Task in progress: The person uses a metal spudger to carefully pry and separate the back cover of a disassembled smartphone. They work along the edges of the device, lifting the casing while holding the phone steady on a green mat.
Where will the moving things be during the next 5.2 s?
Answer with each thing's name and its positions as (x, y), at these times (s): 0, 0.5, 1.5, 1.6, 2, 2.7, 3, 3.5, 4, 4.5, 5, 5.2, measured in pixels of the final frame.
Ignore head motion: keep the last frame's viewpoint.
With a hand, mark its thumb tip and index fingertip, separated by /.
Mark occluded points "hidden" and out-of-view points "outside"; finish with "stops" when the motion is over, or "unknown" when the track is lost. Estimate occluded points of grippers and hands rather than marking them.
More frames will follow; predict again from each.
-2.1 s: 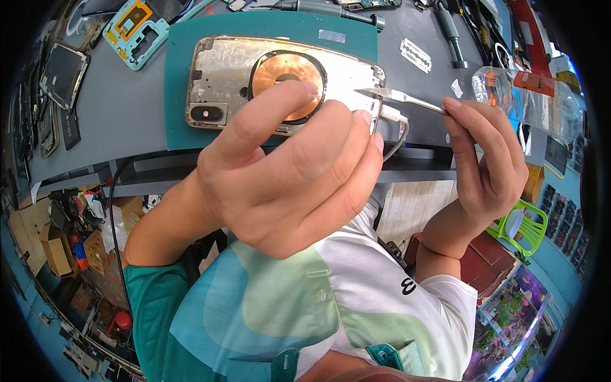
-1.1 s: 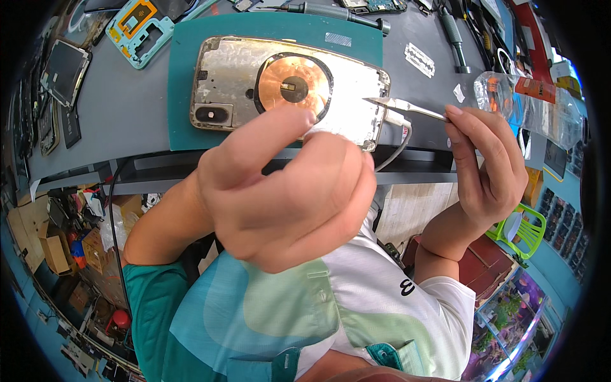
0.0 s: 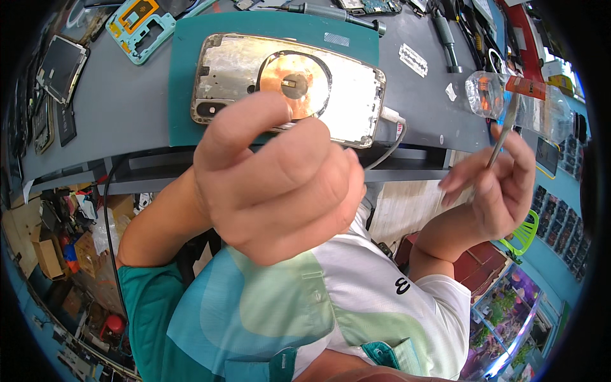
metal spudger: (500, 140) (478, 119) (473, 116) (472, 116) (470, 116) (469, 116) (472, 113) (525, 152) (431, 106) (430, 110) (435, 84) (430, 76)
left hand: (333, 175)/(344, 167) (341, 115)/(360, 100) (348, 106)/(357, 95) (345, 110)/(352, 99) (346, 122)/(348, 111) (324, 176)/(340, 177) (330, 241)/(345, 250) (334, 188)/(335, 190) (338, 178)/(339, 179) (342, 177)/(340, 174) stops
right hand: (490, 169)/(500, 102) (469, 135)/(478, 76) (469, 138)/(484, 84) (469, 139)/(484, 85) (466, 139)/(483, 84) (463, 134)/(477, 80) (462, 133)/(473, 81) (523, 200)/(531, 174) (449, 135)/(422, 92) (434, 133)/(411, 98) (436, 111)/(414, 75) (437, 99)/(410, 69)

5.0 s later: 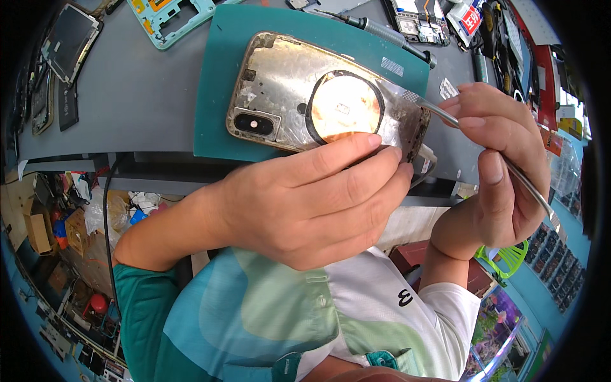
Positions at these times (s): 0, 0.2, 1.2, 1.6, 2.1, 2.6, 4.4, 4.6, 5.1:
metal spudger: (480, 138) (477, 129) (477, 136) (474, 135) (473, 134) (471, 135) (510, 130) (498, 122) (491, 119)
left hand: (370, 201)/(367, 198) (371, 200)/(365, 197) (370, 196)/(362, 197) (370, 197)/(362, 195) (369, 197)/(362, 196) (369, 197)/(363, 196) (366, 197)/(369, 195) (368, 193)/(370, 191) (374, 184)/(381, 178)
right hand: (477, 166)/(461, 122) (480, 155)/(459, 116) (478, 160)/(455, 113) (479, 160)/(456, 114) (475, 158)/(452, 115) (476, 158)/(453, 116) (567, 185)/(463, 66) (515, 160)/(451, 63) (469, 127)/(444, 88)

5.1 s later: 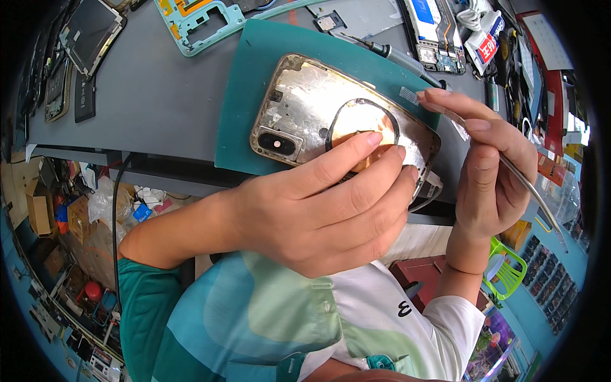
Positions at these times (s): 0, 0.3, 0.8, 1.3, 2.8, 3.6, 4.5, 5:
metal spudger: (498, 154) (474, 155) (459, 181) (465, 181) (466, 165) (482, 136) (475, 138) (485, 129)
left hand: (382, 205)/(390, 200) (383, 203)/(391, 200) (383, 204)/(391, 201) (384, 202)/(391, 200) (382, 201)/(392, 199) (381, 201)/(395, 199) (366, 135)/(393, 118) (378, 131)/(392, 113)
right hand: (477, 161)/(458, 121) (425, 142)/(441, 126) (410, 143)/(428, 140) (415, 147)/(429, 135) (412, 143)/(424, 122) (418, 129)/(426, 107) (411, 129)/(421, 100) (432, 119)/(435, 80)

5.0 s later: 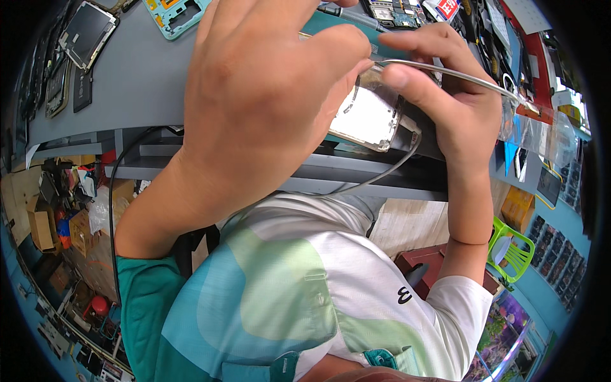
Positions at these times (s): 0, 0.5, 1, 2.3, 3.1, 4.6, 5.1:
metal spudger: (455, 74) (445, 80) (446, 82) (445, 85) (446, 84) (454, 73) (460, 79)
gray precision screwdriver: (361, 18) (361, 18) (361, 18) (361, 18) (361, 18) (361, 18) (337, 11)
left hand: (345, 85)/(352, 64) (341, 91)/(340, 75) (371, 195)/(364, 182) (372, 192)/(360, 183) (369, 195)/(362, 183) (327, 149)/(340, 138) (334, 175)/(329, 167)
right hand: (399, 72)/(397, 38) (479, 106)/(481, 73) (476, 104)/(473, 80) (457, 98)/(458, 85) (457, 94)/(456, 79) (462, 85)/(474, 69) (351, 25)/(356, 11)

